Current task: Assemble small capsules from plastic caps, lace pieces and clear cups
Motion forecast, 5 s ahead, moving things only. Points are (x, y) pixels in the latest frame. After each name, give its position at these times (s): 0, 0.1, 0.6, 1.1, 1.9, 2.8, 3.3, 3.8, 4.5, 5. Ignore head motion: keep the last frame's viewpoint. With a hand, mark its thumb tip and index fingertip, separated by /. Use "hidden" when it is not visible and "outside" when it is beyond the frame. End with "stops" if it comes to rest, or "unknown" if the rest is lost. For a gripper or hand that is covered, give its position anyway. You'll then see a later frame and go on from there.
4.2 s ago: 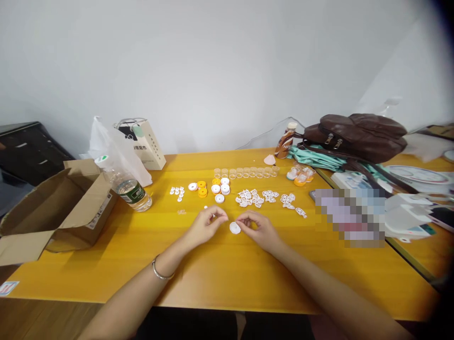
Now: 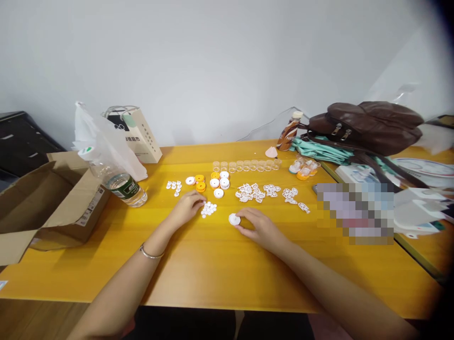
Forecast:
left hand: (203, 202)/(207, 202) (204, 202)/(206, 203) (204, 202)/(206, 205) (203, 203)/(203, 205) (204, 202)/(203, 206) (229, 232)/(229, 231) (228, 222)/(230, 224) (229, 222)/(229, 225) (227, 230)/(228, 229) (231, 231)/(233, 227)
right hand: (238, 225)/(236, 220) (238, 225)/(236, 220) (237, 226)/(234, 219) (237, 225)/(234, 219) (237, 225)/(234, 220) (237, 227)/(233, 217) (235, 229)/(230, 218) (234, 229)/(229, 220) (236, 226)/(234, 215) (228, 208)/(225, 210)

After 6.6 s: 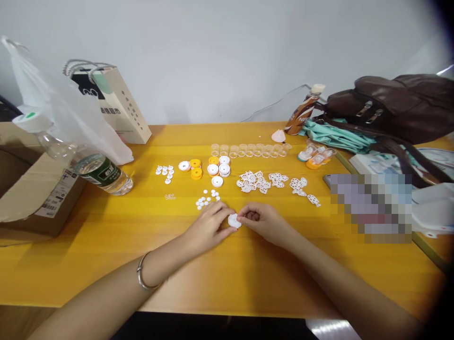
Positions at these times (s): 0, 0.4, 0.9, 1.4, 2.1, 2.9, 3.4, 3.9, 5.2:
white round cap: (234, 221) (234, 221) (236, 223) (234, 214) (232, 215) (238, 211) (240, 214) (238, 216) (235, 223)
orange round cap: (214, 161) (214, 161) (214, 161) (214, 161) (213, 158) (215, 194) (222, 207) (225, 212) (229, 220)
left hand: (237, 227)/(238, 217) (237, 226)/(239, 216) (236, 220)/(238, 220) (231, 213)/(234, 213) (215, 162)/(214, 158) (209, 191)/(216, 183) (218, 213)/(223, 194) (223, 219)/(227, 203) (231, 232)/(233, 212)
right hand: (238, 218)/(239, 221) (237, 216)/(243, 214) (237, 216)/(243, 214) (234, 226)/(233, 206) (232, 225)/(231, 209) (237, 221)/(239, 204) (238, 225)/(243, 208) (237, 228)/(239, 210) (233, 231)/(235, 219)

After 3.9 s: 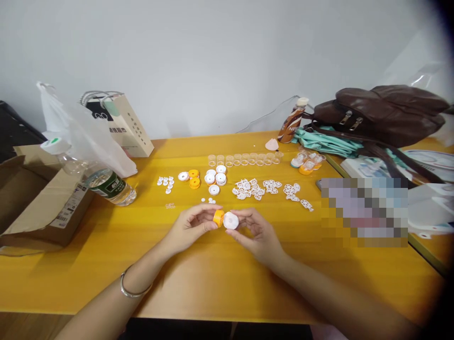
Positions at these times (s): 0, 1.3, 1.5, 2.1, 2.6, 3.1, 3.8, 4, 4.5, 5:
orange round cap: (219, 218) (223, 226) (223, 228) (227, 231) stops
white lace piece: (306, 204) (306, 204) (306, 204) (306, 204) (306, 204) (307, 205) (250, 212) (249, 213) (247, 209) (237, 215)
white lace piece: hidden hidden hidden (235, 192) (235, 192) (235, 192) (236, 193) (235, 196) (235, 210) (233, 214)
left hand: (217, 225)/(220, 209) (225, 236)/(227, 218) (226, 236)/(229, 217) (224, 230)/(228, 231) (224, 229)/(227, 233) (225, 230)/(228, 232) (234, 194)/(235, 195) (231, 195)/(231, 196) (230, 209)/(232, 210) (233, 212)/(231, 215)
right hand: (230, 232)/(231, 215) (227, 236)/(229, 225) (228, 226)/(229, 223) (229, 227)/(225, 227) (294, 196)/(302, 195) (311, 205)/(313, 208) (256, 212)/(256, 211) (250, 211)/(253, 212) (246, 207)/(251, 208) (241, 215)/(239, 209)

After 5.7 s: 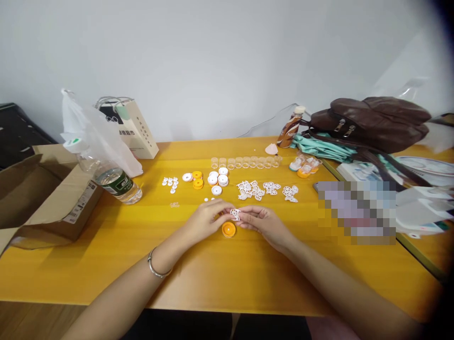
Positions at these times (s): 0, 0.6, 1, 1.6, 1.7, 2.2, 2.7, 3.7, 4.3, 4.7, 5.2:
white lace piece: (237, 216) (238, 214) (240, 214) (253, 196) (251, 197) (241, 210) (220, 219) stops
white lace piece: (234, 213) (236, 214) (238, 215) (242, 219) (242, 218) (227, 218) (214, 213) (219, 215) (222, 216) stops
left hand: (233, 215)/(236, 211) (235, 218)/(237, 213) (239, 216)/(236, 214) (240, 214)/(242, 211) (245, 219)/(246, 215) (227, 215)/(232, 215) (215, 216)/(218, 210) (218, 220)/(225, 210) (221, 221)/(228, 212) stops
right hand: (240, 215)/(237, 211) (240, 215)/(239, 212) (241, 215)/(240, 214) (256, 200)/(257, 194) (256, 200)/(256, 194) (243, 210)/(243, 207) (225, 215)/(222, 210) (226, 216)/(225, 211) (229, 214)/(228, 211) (230, 214)/(229, 212) (224, 219)/(225, 214)

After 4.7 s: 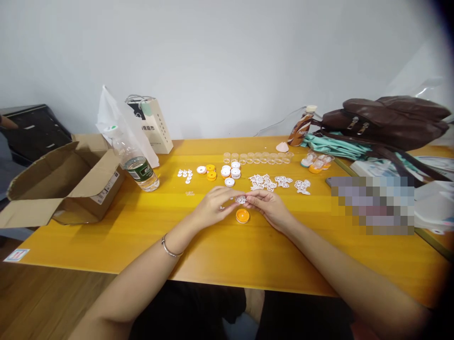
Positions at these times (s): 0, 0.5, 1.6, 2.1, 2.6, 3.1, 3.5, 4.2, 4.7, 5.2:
white lace piece: (242, 200) (241, 201) (244, 199) (246, 195) (245, 197) (246, 192) (249, 190) (247, 193) (255, 190) (252, 195)
left hand: (239, 204)/(246, 196) (238, 206)/(247, 196) (238, 245)/(244, 231) unknown
right hand: (247, 198)/(245, 197) (242, 203)/(241, 199) (246, 200)/(245, 196) (248, 198)/(245, 191) (248, 200)/(244, 193) (249, 195)/(245, 188) (252, 193)/(248, 187) (249, 199)/(246, 191) (257, 192)/(253, 183) (250, 199)/(252, 193)

